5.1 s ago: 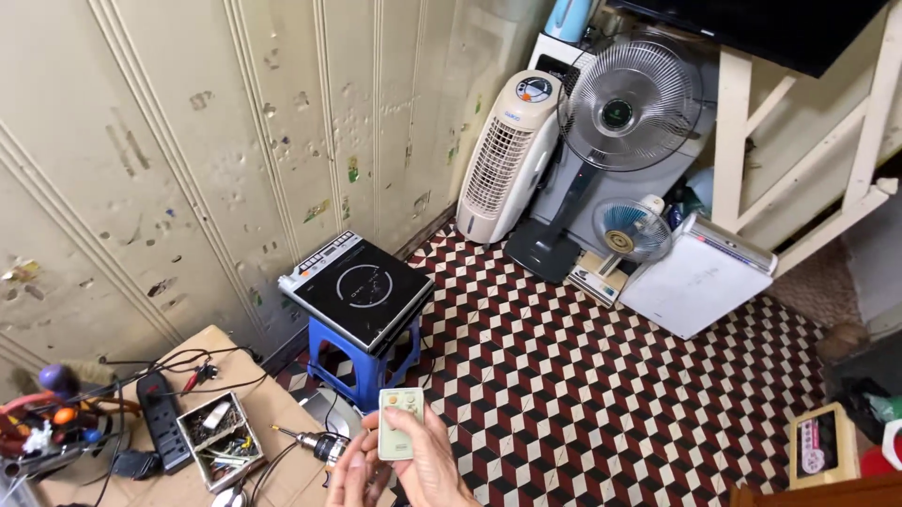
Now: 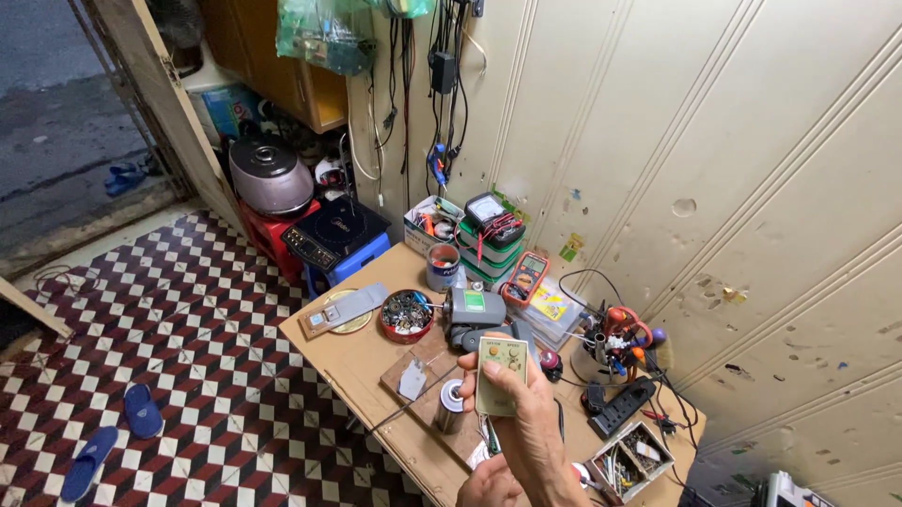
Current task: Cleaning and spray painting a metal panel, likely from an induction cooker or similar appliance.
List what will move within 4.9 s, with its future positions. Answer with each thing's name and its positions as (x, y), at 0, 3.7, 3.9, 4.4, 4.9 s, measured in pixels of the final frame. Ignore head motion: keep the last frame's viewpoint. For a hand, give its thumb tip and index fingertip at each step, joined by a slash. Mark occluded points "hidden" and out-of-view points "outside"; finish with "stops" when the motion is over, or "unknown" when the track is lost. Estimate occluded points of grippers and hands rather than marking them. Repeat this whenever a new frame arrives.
small pale green remote control: (502, 375) outside outside outside outside
right hand: (493, 365)/(483, 342) outside outside outside outside

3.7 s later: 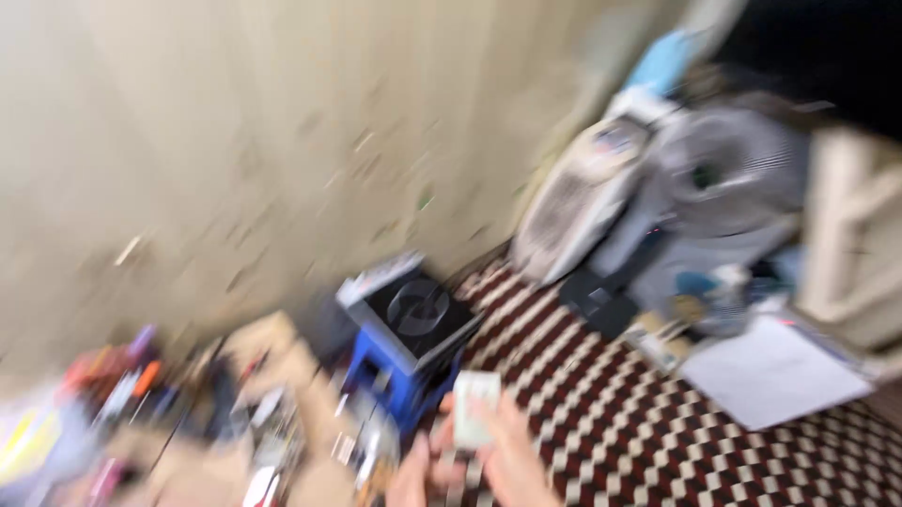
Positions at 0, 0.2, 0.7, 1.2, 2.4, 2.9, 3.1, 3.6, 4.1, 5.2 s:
small pale green remote control: (475, 408) (440, 420) (362, 482) (335, 502) hidden hidden hidden hidden hidden hidden
right hand: (478, 403)/(466, 390) (451, 395)/(419, 403) (361, 474)/(357, 474) (331, 503)/(326, 504) outside outside outside outside outside outside

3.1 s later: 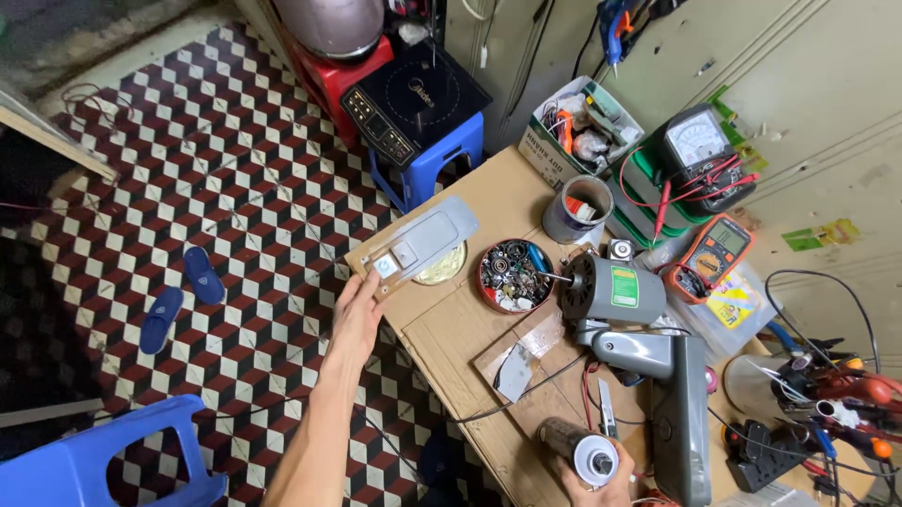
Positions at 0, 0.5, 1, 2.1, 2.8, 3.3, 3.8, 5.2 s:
long silver metal panel: (414, 245) (335, 374) (308, 488) (338, 432) (376, 446) (349, 408) (343, 395) (341, 393)
black spray paint can: (579, 449) (585, 447) (582, 445) (579, 442) (585, 454) outside outside outside
left hand: (373, 275)/(377, 263) (246, 441)/(257, 401) outside/(241, 496) outside/(263, 465) outside/(262, 462) (214, 437)/(228, 406) (187, 400)/(212, 370) (147, 366)/(188, 351)
right hand: (560, 461)/(611, 436) (558, 446)/(607, 419) (556, 444)/(602, 413) (552, 444)/(596, 409) (556, 452)/(595, 413) (685, 471)/(685, 378) outside/(617, 394) outside/(568, 479)

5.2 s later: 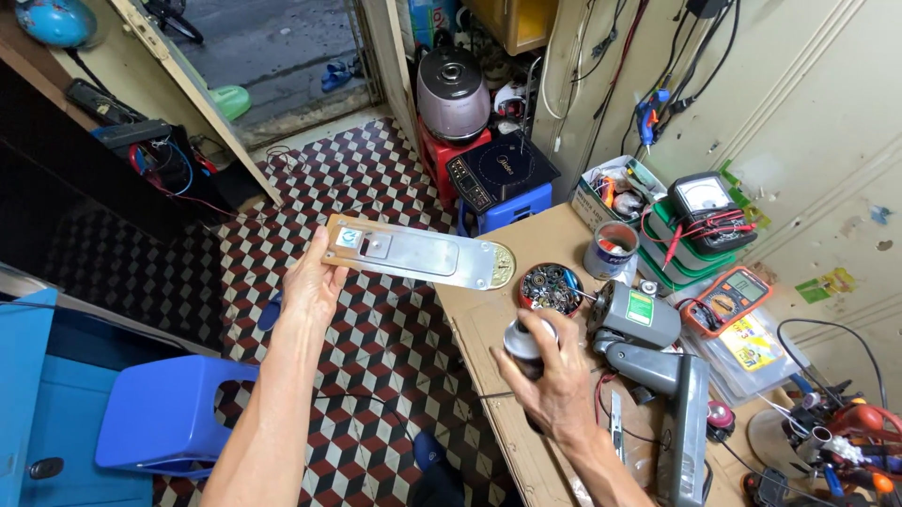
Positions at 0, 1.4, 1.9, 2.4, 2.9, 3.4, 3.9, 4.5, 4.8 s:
long silver metal panel: (410, 253) (426, 256) (412, 257) (418, 257) (411, 262) (421, 254) (387, 229) (437, 184) (457, 181)
black spray paint can: (528, 358) (552, 407) (461, 360) (462, 349) (488, 321) (480, 344) (470, 319) (504, 307) (506, 304)
left hand: (321, 228)/(336, 236) (403, 309)/(398, 286) (407, 302)/(394, 290) (408, 301)/(401, 291) (394, 308)/(385, 290) (389, 282)/(391, 271) (342, 245)/(347, 243) (387, 162)/(399, 167) (407, 143)/(418, 148)
right hand: (498, 357)/(525, 313) (586, 347)/(582, 331) (436, 347)/(458, 301) (433, 333)/(459, 289) (461, 307)/(495, 262) (453, 330)/(482, 282) (460, 315)/(506, 285) (492, 311)/(542, 296) (492, 310)/(533, 290)

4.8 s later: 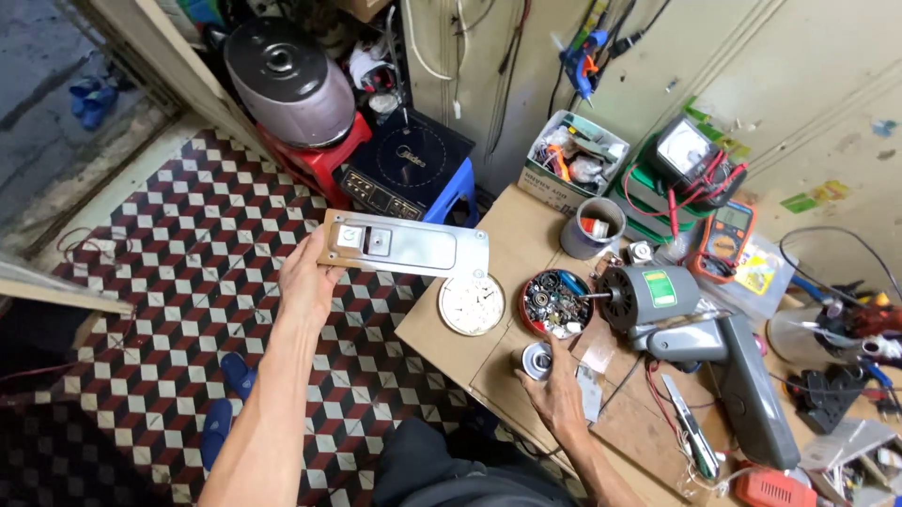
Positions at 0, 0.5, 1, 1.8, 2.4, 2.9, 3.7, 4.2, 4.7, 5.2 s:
long silver metal panel: (404, 246) (426, 226) (423, 216) (423, 215) (425, 215) (428, 216) (453, 299) (441, 296) (419, 242) (385, 242)
black spray paint can: (536, 362) (520, 341) (520, 341) (520, 341) (520, 341) (520, 341) (520, 341) (520, 341) hidden hidden
left hand: (314, 231)/(328, 224) (347, 178)/(362, 175) (356, 156)/(373, 157) (355, 155)/(370, 156) (359, 153)/(372, 155) (361, 153)/(375, 155) (441, 189)/(454, 197) (416, 190)/(440, 211) (346, 255)/(411, 254) (344, 256)/(399, 250)
right hand: (520, 373)/(554, 330) (523, 388)/(585, 344) (548, 368)/(606, 356) (542, 364)/(590, 354) (538, 362)/(583, 351) (542, 366)/(583, 354) (534, 266)/(478, 265) (517, 245)/(448, 240) (496, 201)/(435, 193) (467, 187)/(404, 188)

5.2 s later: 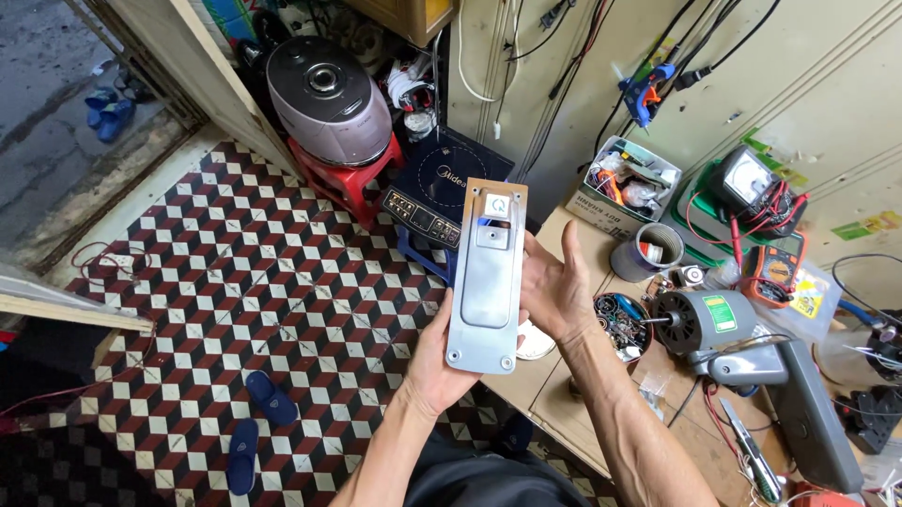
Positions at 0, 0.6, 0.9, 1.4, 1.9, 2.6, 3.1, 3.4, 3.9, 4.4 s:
long silver metal panel: (488, 276) (485, 284) (471, 287) (459, 296) (443, 337) (379, 270) (322, 186) (247, 128) outside outside
black spray paint can: hidden hidden hidden (605, 394) (614, 375) (646, 394) outside (324, 303) outside outside
left hand: (448, 290)/(499, 283) (446, 294)/(497, 287) (436, 293)/(486, 287) (430, 304)/(478, 300) (413, 360)/(459, 331) (337, 293)/(389, 250) (277, 223)/(353, 177) (204, 176)/(270, 135) outside outside
right hand: (579, 224)/(501, 221) (576, 236)/(498, 229) (571, 251)/(532, 246) (607, 424)/(654, 397) (592, 368)/(632, 325) (595, 278)/(584, 200) (422, 308)/(451, 224) (303, 243)/(304, 158) (51, 14)/outside outside

